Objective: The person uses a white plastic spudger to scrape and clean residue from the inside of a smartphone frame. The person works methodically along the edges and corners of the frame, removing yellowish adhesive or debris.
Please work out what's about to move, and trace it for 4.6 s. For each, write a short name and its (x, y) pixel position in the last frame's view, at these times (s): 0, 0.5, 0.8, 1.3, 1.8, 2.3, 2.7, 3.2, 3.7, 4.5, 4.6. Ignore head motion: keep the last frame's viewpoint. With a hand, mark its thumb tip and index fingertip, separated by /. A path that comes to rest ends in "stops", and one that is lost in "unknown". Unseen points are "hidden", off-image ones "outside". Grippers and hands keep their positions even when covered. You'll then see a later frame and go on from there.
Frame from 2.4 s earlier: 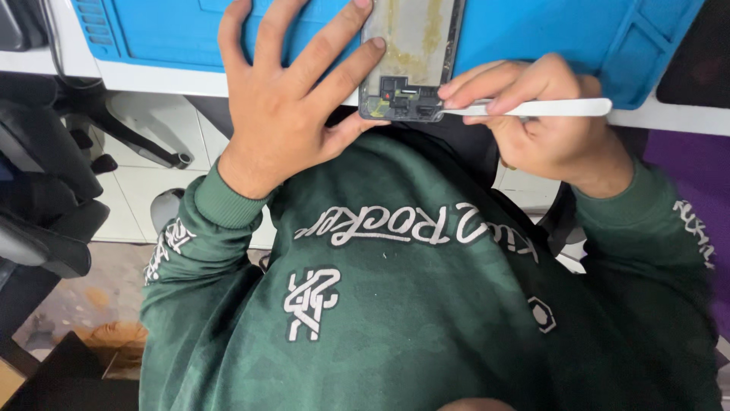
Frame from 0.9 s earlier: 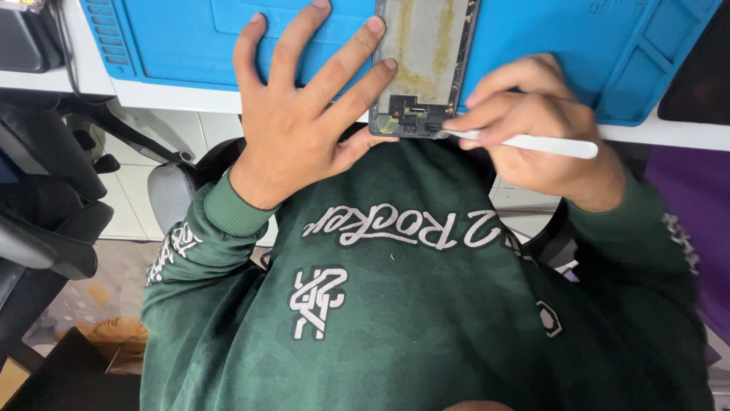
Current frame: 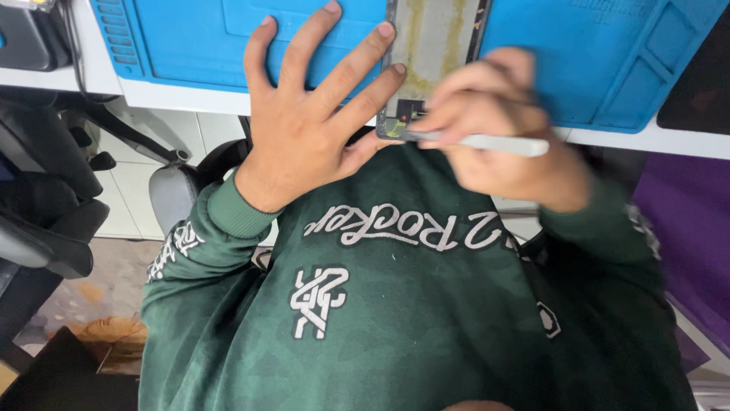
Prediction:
black smartphone frame: (433, 55) (431, 59) (426, 59) (422, 58) (426, 55) (440, 59) (452, 61) (454, 63) (457, 67) (466, 67) (464, 64)
curved metal tweezers: (477, 140) (489, 138) (479, 145) (655, 120) (591, 66) (484, 90) (441, 87) (433, 95) (434, 105) (442, 98) (440, 106)
left hand: (396, 129)/(397, 68) (394, 131)/(411, 79) (394, 132)/(410, 80) (392, 135)/(405, 83) (430, 147)/(395, 44) (353, 128)/(363, 19) (368, 129)/(369, 59) (371, 129)/(368, 41) (376, 132)/(363, 29) (383, 127)/(360, 27) (382, 122)/(357, 26)
right hand: (427, 127)/(451, 133) (467, 125)/(484, 135) (455, 127)/(464, 140) (560, 109)/(581, 107) (545, 70)/(570, 46) (441, 93)/(470, 81) (399, 87)/(427, 78) (397, 92)/(418, 84) (399, 89)/(424, 90) (396, 85)/(418, 83) (392, 93)/(413, 91)

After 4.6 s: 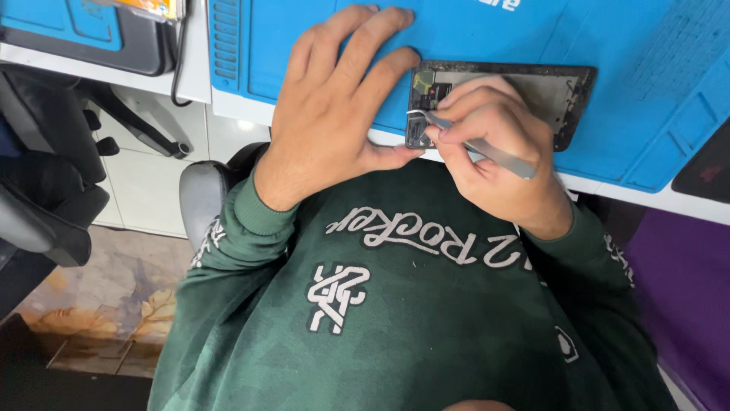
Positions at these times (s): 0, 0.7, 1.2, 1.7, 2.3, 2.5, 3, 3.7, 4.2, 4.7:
curved metal tweezers: (472, 140) (484, 115) (482, 128) (473, 144) (473, 131) (476, 127) (474, 135) (470, 136) (487, 127) (482, 132)
left hand: (410, 147)/(407, 57) (410, 154)/(422, 65) (411, 151)/(426, 65) (408, 147)/(422, 56) (402, 146)/(418, 56) stops
right hand: (427, 122)/(451, 124) (445, 101)/(466, 109) (439, 114)/(465, 119) (432, 120)/(453, 127) (428, 117)/(451, 121) (426, 110)/(454, 116) (427, 113)/(453, 119) (423, 110)/(447, 121) (449, 113)/(490, 105) (446, 118)/(480, 114)

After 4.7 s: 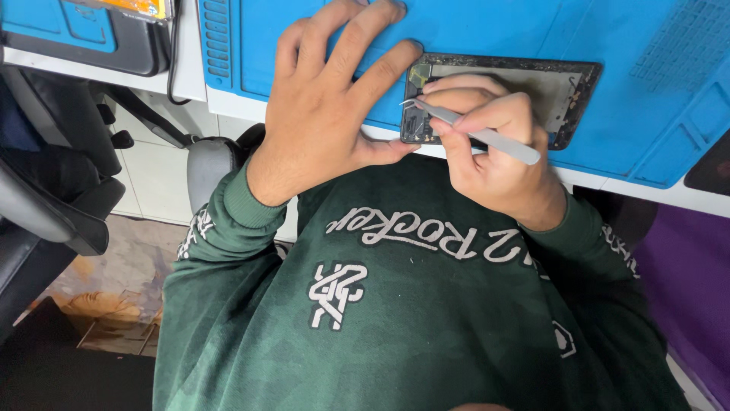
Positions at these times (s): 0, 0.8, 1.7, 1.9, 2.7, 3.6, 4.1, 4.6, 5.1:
right hand: (436, 114)/(469, 110) (438, 113)/(469, 116) (438, 116)/(466, 116) (441, 109)/(468, 111) (426, 119)/(459, 123) (431, 118)/(465, 117) (429, 109)/(464, 112) (429, 115)/(462, 119) (426, 112)/(459, 114)

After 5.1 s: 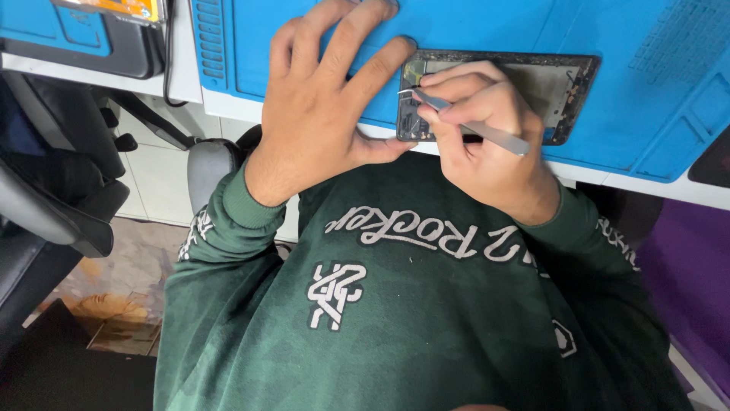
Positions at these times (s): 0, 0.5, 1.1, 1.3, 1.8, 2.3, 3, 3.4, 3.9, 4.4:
curved metal tweezers: (464, 120) (465, 120) (455, 136) (457, 143) (457, 151) (455, 151) (457, 158) (454, 168) (454, 163) (457, 160)
right hand: (423, 109)/(455, 110) (427, 102)/(453, 109) (414, 114)/(440, 120) (414, 126)/(438, 130) (406, 132)/(437, 137) (408, 129)/(436, 137) (409, 136)/(438, 144) (413, 145)/(432, 155) stops

